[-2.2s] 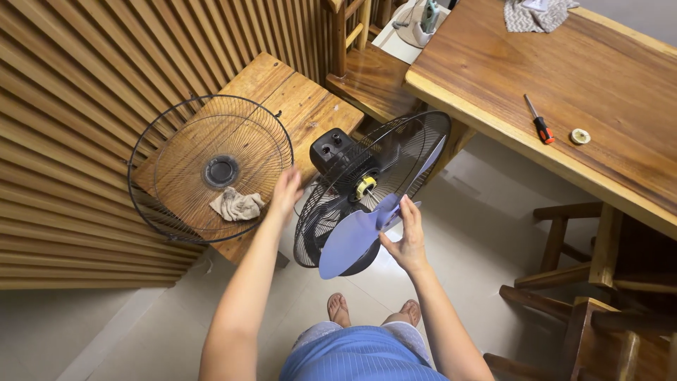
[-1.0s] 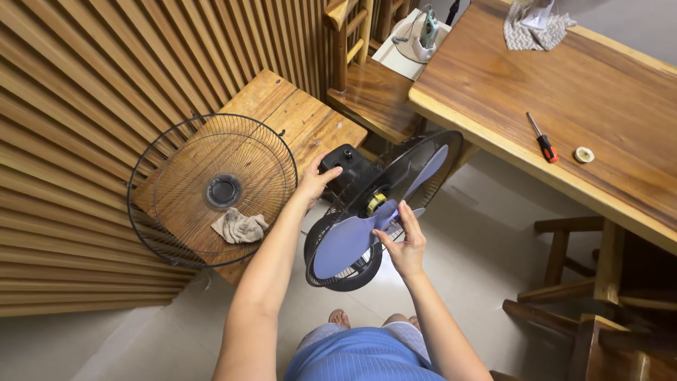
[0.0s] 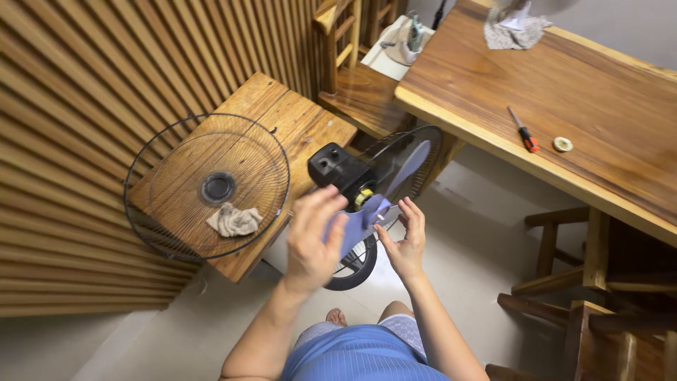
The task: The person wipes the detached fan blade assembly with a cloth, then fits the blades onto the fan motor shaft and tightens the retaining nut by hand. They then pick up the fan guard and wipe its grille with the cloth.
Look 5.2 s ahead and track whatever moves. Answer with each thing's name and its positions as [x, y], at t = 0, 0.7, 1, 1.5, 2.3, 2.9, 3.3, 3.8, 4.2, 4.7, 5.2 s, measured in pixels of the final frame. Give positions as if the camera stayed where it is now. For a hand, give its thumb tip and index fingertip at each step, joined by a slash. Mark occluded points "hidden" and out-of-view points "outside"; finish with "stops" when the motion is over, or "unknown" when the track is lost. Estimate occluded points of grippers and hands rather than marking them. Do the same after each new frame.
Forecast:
cream plastic retaining nut: [563, 144] [563, 144] [563, 144] [556, 149] [500, 195] [470, 224] [450, 240] [440, 240] [431, 239] [395, 249] [383, 221]
left hand: [343, 215]/[340, 198] [471, 213]/[477, 203] [510, 202]/[513, 192] [519, 191]/[522, 179] [493, 214]/[493, 185] [472, 243]/[461, 205] [451, 257]/[448, 224] [437, 256]/[432, 216] [427, 254]/[417, 213] [388, 265]/[381, 233] [372, 229]/[371, 206]
right hand: [376, 226]/[401, 201] [468, 207]/[483, 192] [515, 193]/[529, 180] [526, 168]/[548, 145] [494, 206]/[488, 200] [479, 230]/[457, 224] [462, 244]/[439, 233] [439, 247]/[444, 232] [432, 245]/[437, 234] [390, 254]/[397, 244] [377, 229]/[389, 215]

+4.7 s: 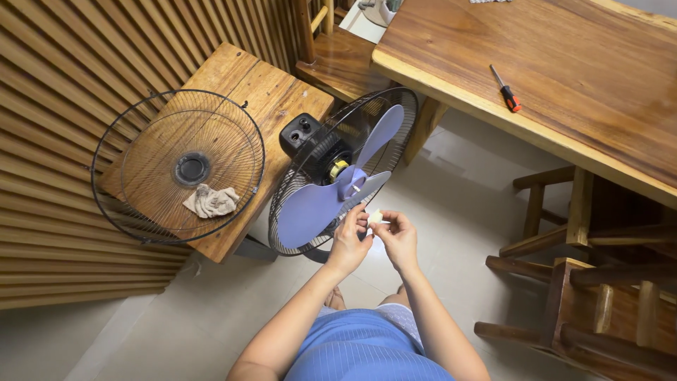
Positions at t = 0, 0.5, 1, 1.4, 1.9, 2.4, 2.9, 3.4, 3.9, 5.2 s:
cream plastic retaining nut: [376, 219] [363, 192] stops
left hand: [371, 235]/[363, 205] [350, 201]/[348, 177] [350, 190]/[347, 171] [354, 188]/[352, 178] stops
right hand: [374, 224]/[381, 215] [359, 201]/[370, 186] stops

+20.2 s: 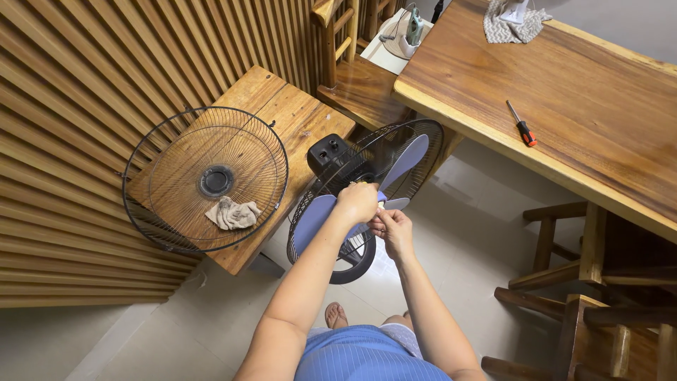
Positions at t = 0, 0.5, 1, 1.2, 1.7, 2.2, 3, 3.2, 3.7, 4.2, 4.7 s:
left hand: [376, 208]/[372, 195] [375, 207]/[374, 192] [372, 200]/[364, 193] [374, 201]/[365, 193] [378, 202]/[366, 193] [377, 199]/[366, 192] [375, 202]/[363, 188] [365, 196]/[355, 176] [346, 249]/[345, 236] [252, 243]/[252, 243] [227, 226]/[224, 229]
right hand: [379, 208]/[379, 213] [373, 213]/[380, 209] [367, 215]/[375, 202] [368, 214]/[376, 201] [372, 212]/[377, 210] [369, 213]/[376, 206] [368, 215]/[376, 202] [368, 215]/[380, 198] [348, 252]/[351, 243] [263, 244]/[261, 231] [260, 217]/[259, 209]

